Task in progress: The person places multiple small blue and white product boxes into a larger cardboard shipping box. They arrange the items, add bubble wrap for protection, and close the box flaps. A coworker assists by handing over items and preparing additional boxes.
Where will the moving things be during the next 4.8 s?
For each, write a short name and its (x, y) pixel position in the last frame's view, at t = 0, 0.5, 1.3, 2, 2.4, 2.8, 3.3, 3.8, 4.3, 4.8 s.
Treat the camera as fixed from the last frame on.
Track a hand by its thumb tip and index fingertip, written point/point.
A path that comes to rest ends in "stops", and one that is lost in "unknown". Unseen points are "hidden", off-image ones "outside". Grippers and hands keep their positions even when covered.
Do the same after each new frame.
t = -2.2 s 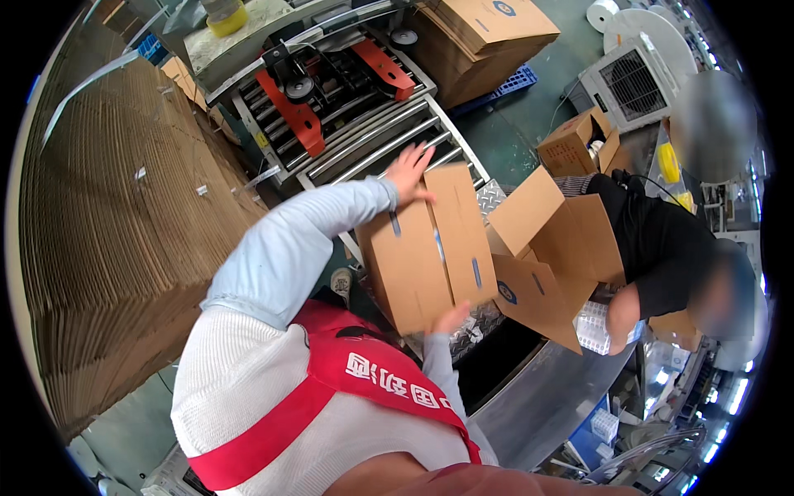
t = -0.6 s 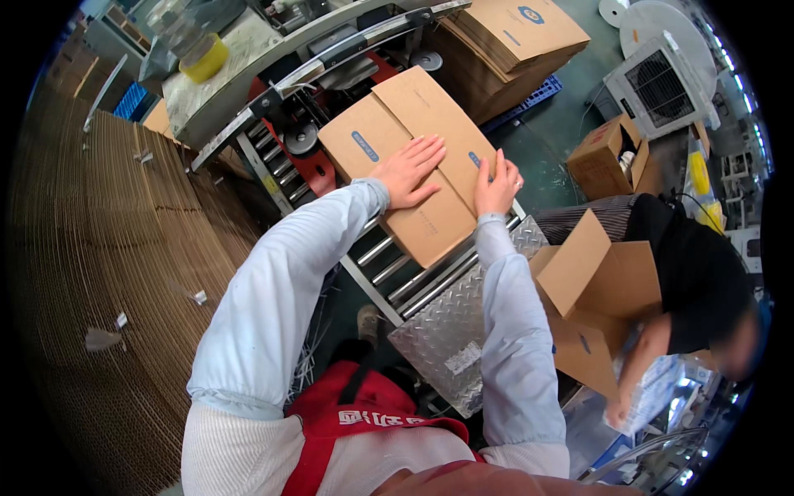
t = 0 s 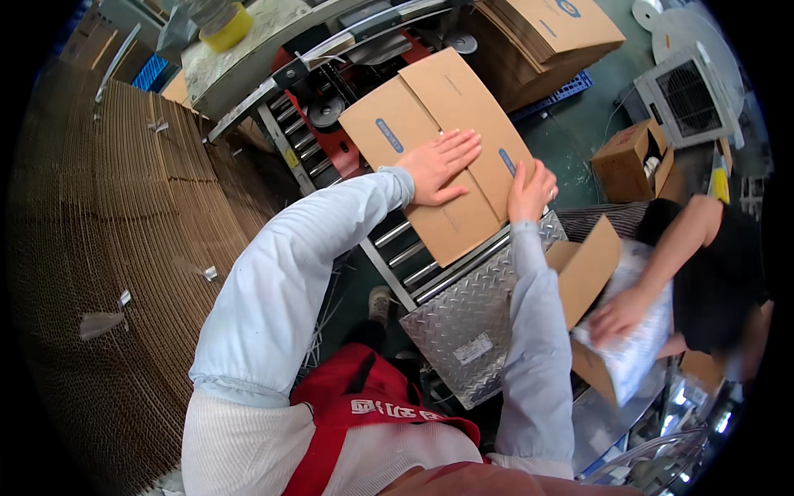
cardboard shipping box: (440, 155) (452, 164) (377, 85) (377, 85) hidden hidden hidden hidden hidden hidden
cardboard shipping box: hidden hidden hidden hidden hidden hidden outside (543, 464) (520, 463) (506, 432)
left hand: (465, 190)/(479, 147) (479, 188)/(493, 152) (432, 304)/(449, 284) (184, 484)/outside unknown
right hand: (519, 165)/(536, 160) (530, 181)/(539, 174) (519, 331)/(534, 334) (481, 393)/(482, 384) (536, 494)/(540, 493) outside outside (537, 485)/(563, 485) (556, 444)/(585, 454) (539, 434)/(554, 426)

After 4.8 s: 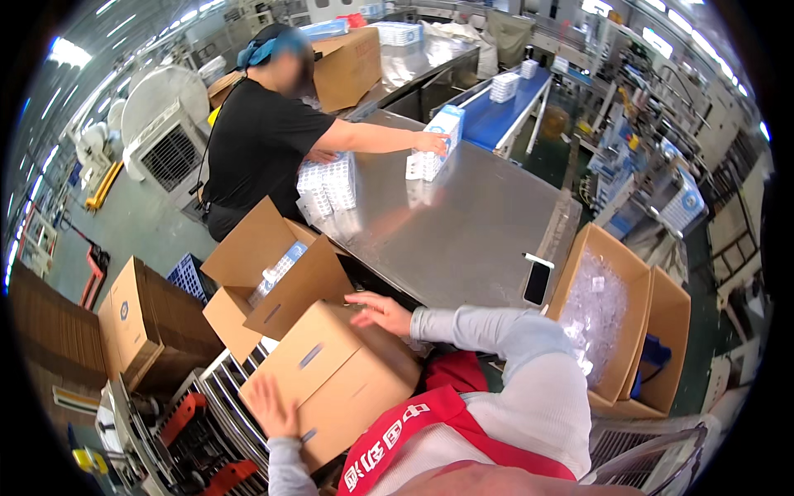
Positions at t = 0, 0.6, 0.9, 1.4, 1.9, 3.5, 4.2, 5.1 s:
cardboard shipping box: (333, 378) (324, 354) (335, 377) (327, 377) (340, 363) (355, 358) stops
blue and white product pack: (504, 87) (504, 87) (504, 87) (504, 87) (504, 87) (399, 241) (390, 194) hidden
blue and white product pack: (528, 69) (528, 69) (528, 69) (528, 69) (528, 69) (528, 69) (447, 107) (324, 369)
left hand: (292, 402)/(266, 380) (266, 410)/(279, 402) (275, 396)/(260, 388) (266, 419)/(268, 413) (285, 399)/(279, 399) (412, 250)/(387, 216) (401, 247)/(337, 218) (376, 394)/(356, 376)
right hand: (370, 316)/(356, 304) (289, 438)/(297, 433) (331, 406)/(309, 387) (366, 334)/(380, 333) (399, 249)/(395, 238) (402, 200)/(397, 211) (408, 172)/(393, 144) (363, 357)/(320, 346)

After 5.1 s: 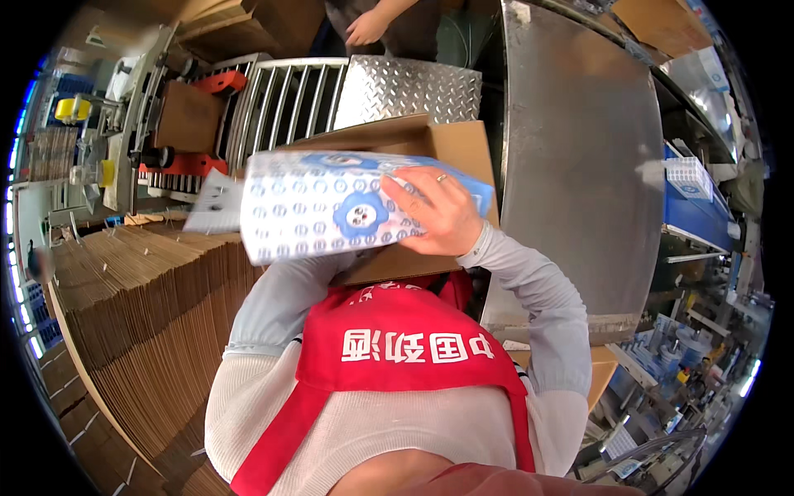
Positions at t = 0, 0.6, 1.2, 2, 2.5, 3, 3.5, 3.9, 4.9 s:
blue and white product pack: (360, 205) (387, 214) (401, 210) (385, 189) (385, 189) (385, 189) (385, 189) (385, 189) hidden
blue and white product pack: (689, 177) (689, 177) (643, 150) (565, 161) (386, 162) (392, 160) (381, 163) stops
bunch of clear plastic packets: hidden hidden hidden hidden hidden (518, 418) (481, 238) hidden hidden
left hand: (373, 230)/(377, 199) (344, 221)/(341, 212) (421, 193)/(428, 186) (556, 148)/(561, 121) (352, 183)/(376, 161) (391, 205)/(400, 156) (357, 222)/(373, 175) (356, 229)/(375, 182) (408, 171)/(405, 160)
right hand: (406, 229)/(382, 184) (400, 214)/(402, 184) (623, 136)/(626, 135) (513, 366)/(509, 374) (517, 353)/(522, 356) (530, 425)/(533, 424) (501, 234)/(502, 205) (469, 195)/(468, 189) (566, 264)/(564, 263)

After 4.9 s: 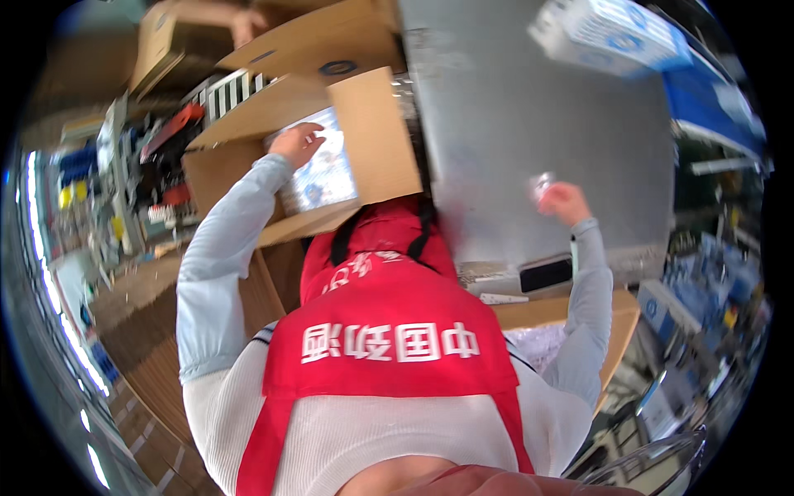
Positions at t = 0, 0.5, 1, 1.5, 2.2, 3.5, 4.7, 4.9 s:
blue and white product pack: (610, 35) (610, 35) (643, 33) (576, 20) (521, 28) (478, 76) (495, 132) (479, 134)
blue and white product pack: (732, 105) (732, 105) (732, 105) (732, 105) (671, 48) (534, 109) (533, 167) (526, 165)
left hand: (321, 141)/(319, 131) (377, 124)/(377, 116) (359, 155)/(361, 142) (428, 117)/(426, 82) (488, 74)/(494, 27) (474, 153)/(483, 111) (490, 193)/(482, 114) (487, 133)/(480, 120)
right hand: (546, 197)/(542, 196) (523, 325)/(532, 318) outside (478, 73)/(468, 62) (592, 11)/(606, 12) (487, 20)/(501, 15) (559, 216)/(552, 205) (563, 194)/(552, 192)

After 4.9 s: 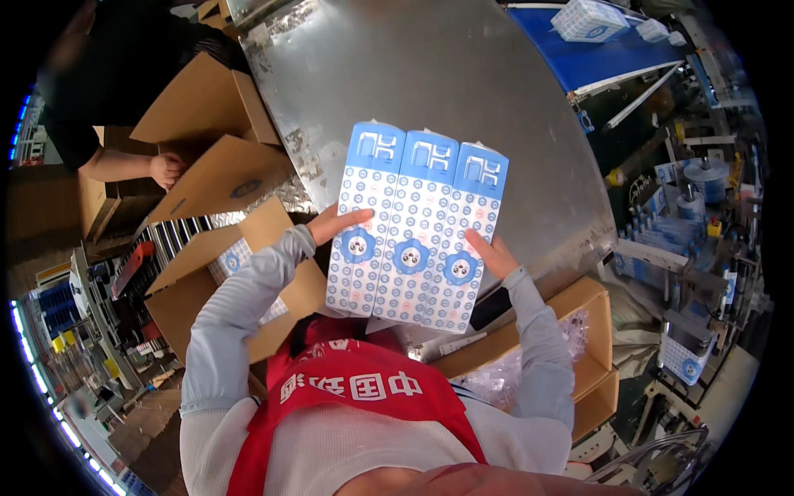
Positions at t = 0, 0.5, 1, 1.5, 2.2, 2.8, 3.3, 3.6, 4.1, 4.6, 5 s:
cardboard shipping box: (236, 285) (236, 285) (236, 285) (236, 285) (207, 318) (191, 338) (171, 320) (119, 322) (102, 343) (113, 361) (113, 361)
blue and white product pack: (363, 219) (329, 176) (187, 303) (217, 269) (218, 270) (218, 270) hidden hidden hidden hidden hidden
blue and white product pack: (416, 229) (421, 191) (186, 351) (226, 305) (225, 301) (225, 301) hidden hidden hidden hidden hidden
blue and white product pack: (468, 239) (493, 233) (174, 397) (237, 339) (254, 326) hidden hidden hidden hidden hidden hidden
left hand: (371, 214)/(370, 199) (306, 271)/(308, 210) (161, 306)/(149, 291) (229, 307)/(211, 285) (237, 327)/(230, 300) (215, 316)/(183, 297) (164, 272)/(144, 267) (139, 288)/(127, 283) (137, 285)/(126, 284) (300, 325)/(301, 320) (173, 399)/(164, 396)
right hand: (470, 232)/(464, 231) (464, 261)/(469, 231) (324, 270)/(331, 238) (256, 298)/(246, 272) (238, 303)/(237, 269) (228, 279)/(217, 261) (233, 277)/(241, 269) (160, 258)/(169, 246) (159, 267)/(171, 269) (359, 274)/(363, 274) (320, 250)/(310, 248)

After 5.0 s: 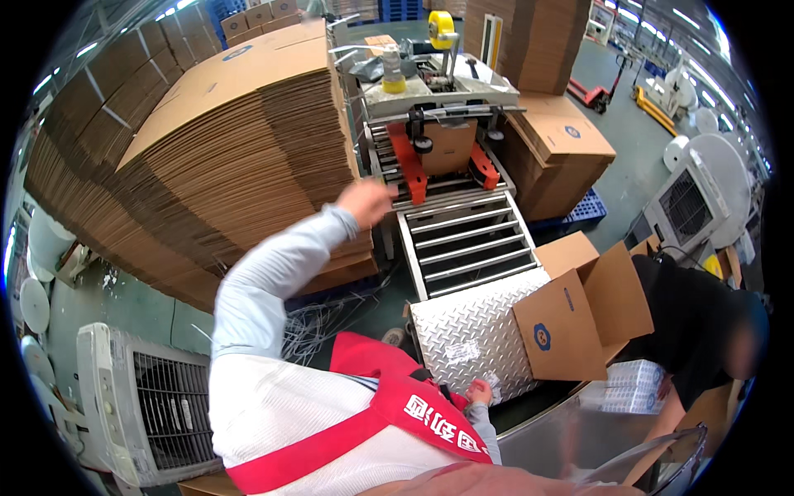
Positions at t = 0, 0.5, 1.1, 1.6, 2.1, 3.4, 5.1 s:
cardboard shipping box: (230, 81) (221, 82) (328, 33) (520, 315) (539, 328) (497, 283) (506, 366)
left hand: (387, 207)/(392, 193) (323, 78)/(325, 61) (677, 167)/(650, 126) (510, 194)/(505, 181) (506, 195)/(497, 167) (476, 194)/(476, 205) (473, 325)/(491, 297)
right hand: (470, 388)/(473, 380) (455, 402)/(458, 395) (470, 325)/(493, 318) (541, 437)/(556, 452) (547, 414)/(575, 445) (497, 371)/(496, 367) (530, 413)/(543, 415)

